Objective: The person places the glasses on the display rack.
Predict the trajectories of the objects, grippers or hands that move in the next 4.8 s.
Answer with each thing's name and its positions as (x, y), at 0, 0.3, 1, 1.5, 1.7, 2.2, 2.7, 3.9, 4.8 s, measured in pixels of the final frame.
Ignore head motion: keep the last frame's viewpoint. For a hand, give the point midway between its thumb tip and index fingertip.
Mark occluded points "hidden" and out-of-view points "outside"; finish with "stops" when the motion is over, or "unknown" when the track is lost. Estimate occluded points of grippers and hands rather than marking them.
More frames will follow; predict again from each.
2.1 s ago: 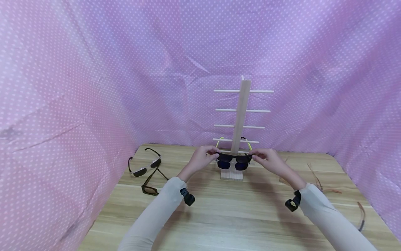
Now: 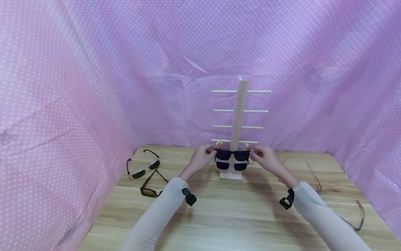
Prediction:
left hand: (215, 150) (215, 151) (214, 151) (214, 152) (213, 153) (205, 156) (190, 157) (146, 161) (131, 170)
right hand: (249, 152) (249, 152) (249, 152) (249, 152) (249, 152) (240, 154) (227, 160) (188, 163) (173, 163)

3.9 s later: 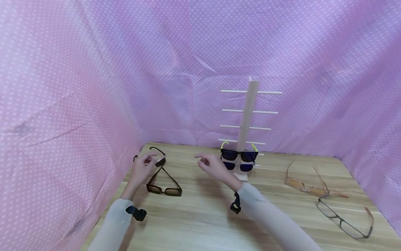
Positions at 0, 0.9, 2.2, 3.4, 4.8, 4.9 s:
clear-framed sunglasses with black arms: (155, 164) (155, 164) (154, 162) (163, 164) (172, 162) (173, 162)
left hand: (153, 158) (138, 165) (137, 170) (145, 167) (153, 161) (154, 161)
right hand: (194, 161) (180, 161) (173, 161) (174, 160) (185, 161) (186, 161)

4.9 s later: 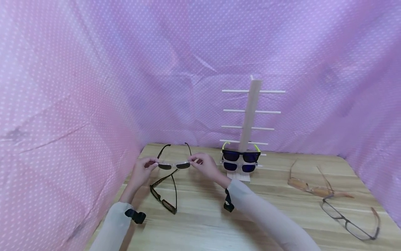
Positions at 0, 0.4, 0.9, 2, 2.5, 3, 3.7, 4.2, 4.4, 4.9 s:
clear-framed sunglasses with black arms: (174, 165) (179, 166) (188, 167) (206, 176) (214, 179) (227, 180) (242, 179) (244, 168) (245, 165) (244, 158)
left hand: (155, 164) (160, 166) (169, 166) (185, 175) (193, 177) (204, 178) (219, 175) (224, 164) (225, 161) (225, 154)
right hand: (187, 163) (193, 165) (202, 166) (225, 175) (236, 180) (248, 183) (264, 182) (267, 169) (267, 165) (265, 158)

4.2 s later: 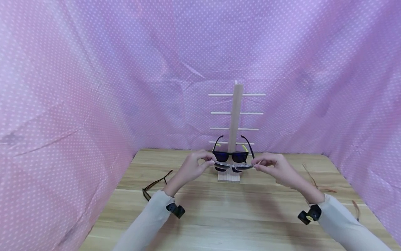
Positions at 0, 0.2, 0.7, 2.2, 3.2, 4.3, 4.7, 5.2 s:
clear-framed sunglasses with black arms: (233, 167) (234, 164) (232, 158) (228, 144) (233, 145) stops
left hand: (214, 164) (214, 161) (214, 155) (211, 139) (216, 141) (216, 139) stops
right hand: (254, 166) (254, 163) (252, 157) (244, 142) (249, 142) stops

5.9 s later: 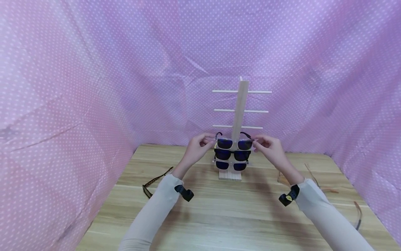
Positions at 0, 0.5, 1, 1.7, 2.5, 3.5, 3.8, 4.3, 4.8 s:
brown tortoiseshell sunglasses: (148, 190) (148, 190) (148, 190) (148, 190) (148, 190) (148, 190) (156, 202) (159, 202) (163, 200)
left hand: (213, 140) (209, 145) (197, 152) (175, 162) (154, 177) (147, 188) (146, 189) (147, 192) (148, 195)
right hand: (252, 141) (250, 145) (236, 153) (210, 169) (189, 190) (170, 211) (168, 213) (169, 213) (174, 210)

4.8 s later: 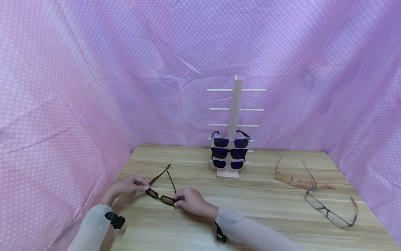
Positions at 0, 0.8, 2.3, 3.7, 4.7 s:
brown tortoiseshell sunglasses: (160, 196) (164, 191) (183, 164) (209, 155) (232, 158)
left hand: (145, 191) (149, 185) (168, 161) (189, 152) (210, 154)
right hand: (170, 206) (177, 195) (209, 163) (240, 152) (261, 156)

